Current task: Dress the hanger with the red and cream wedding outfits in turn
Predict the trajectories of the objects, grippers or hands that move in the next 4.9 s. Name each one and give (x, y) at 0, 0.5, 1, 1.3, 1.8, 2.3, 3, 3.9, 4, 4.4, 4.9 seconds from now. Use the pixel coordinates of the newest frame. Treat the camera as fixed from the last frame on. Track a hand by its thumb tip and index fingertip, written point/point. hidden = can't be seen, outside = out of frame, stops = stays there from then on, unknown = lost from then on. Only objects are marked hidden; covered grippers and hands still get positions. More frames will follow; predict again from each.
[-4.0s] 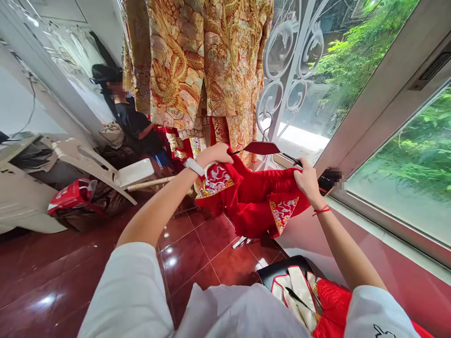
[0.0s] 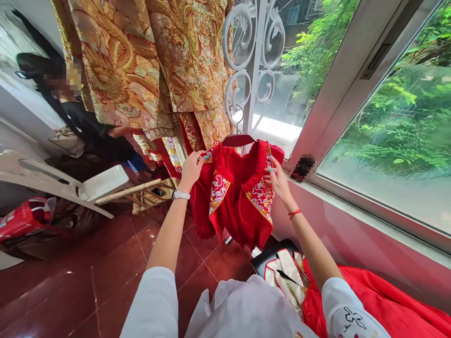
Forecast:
red embroidered skirt with waist ties: (237, 190) (239, 188) (242, 191) (239, 190) (236, 187) (236, 184) (236, 186) (234, 191) (234, 190) (234, 194) (232, 198)
left hand: (204, 156)/(206, 152) (203, 156)/(207, 152) (202, 154)/(206, 151) (193, 155)/(196, 155) (215, 196)/(216, 187) (225, 209)/(227, 208) (229, 235)/(231, 232) (232, 228)/(233, 223) (231, 226)/(235, 224) (235, 223)/(236, 229) (236, 225)/(237, 231)
right hand: (270, 171)/(271, 158) (300, 152)/(295, 149) (277, 151)/(272, 156) (273, 155)/(269, 150) (276, 157)/(274, 147) (234, 206)/(232, 198) (232, 231)/(229, 230) (234, 223)/(233, 227) (235, 222)/(235, 226) (243, 197)/(243, 201) (246, 195)/(248, 195)

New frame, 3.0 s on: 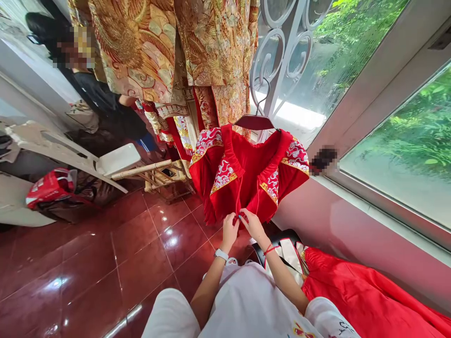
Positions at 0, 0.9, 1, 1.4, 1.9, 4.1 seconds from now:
red embroidered skirt with waist ties: (247, 174) (246, 178) (246, 177) (246, 182) stops
left hand: (237, 220)/(239, 217) (241, 214)/(242, 210) (241, 213)/(245, 211) (246, 210)/(246, 216) (248, 213)/(247, 218) (243, 129)/(245, 131)
right hand: (240, 217)/(238, 216) (245, 210)/(244, 214) (246, 209)/(245, 213) (257, 185)/(256, 189) (261, 184)/(262, 183) (243, 155)/(249, 163)

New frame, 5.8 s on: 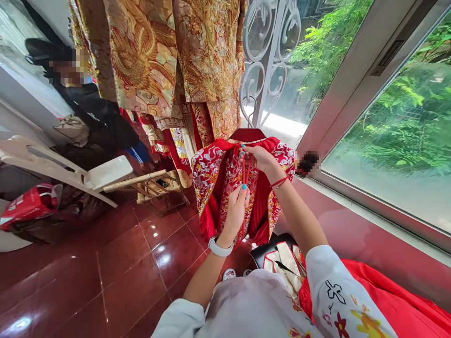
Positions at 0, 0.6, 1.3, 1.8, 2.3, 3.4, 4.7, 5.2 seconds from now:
left hand: (249, 184)/(245, 199) (252, 183)/(240, 195) (225, 164)/(233, 161) (248, 155)/(255, 153) (146, 158)/(145, 157) (235, 160)/(238, 161) unknown
right hand: (237, 149)/(241, 151) (245, 166)/(236, 167) (245, 162)/(238, 165) (248, 167)/(244, 169) (268, 168)/(265, 173) (243, 156)/(245, 159) (245, 146)/(243, 149) (246, 149)/(243, 154)

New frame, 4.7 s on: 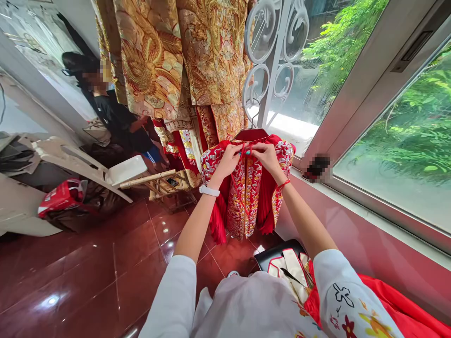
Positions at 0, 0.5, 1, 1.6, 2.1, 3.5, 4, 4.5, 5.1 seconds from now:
right hand: (249, 149)/(247, 151) (249, 152)/(247, 156) (266, 146)/(263, 153) (272, 157)/(271, 162) (277, 160)/(285, 143) (282, 148)/(283, 148) (288, 149)/(286, 146) (288, 151)/(282, 150) (290, 157)/(282, 148)

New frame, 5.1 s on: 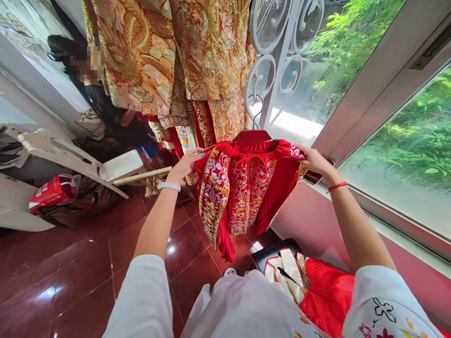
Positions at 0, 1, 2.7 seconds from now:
left hand: (205, 155)/(204, 153) (203, 159)/(203, 152) (229, 161)/(227, 146)
right hand: (293, 160)/(285, 150) (301, 157)/(291, 145) (300, 165)/(302, 153)

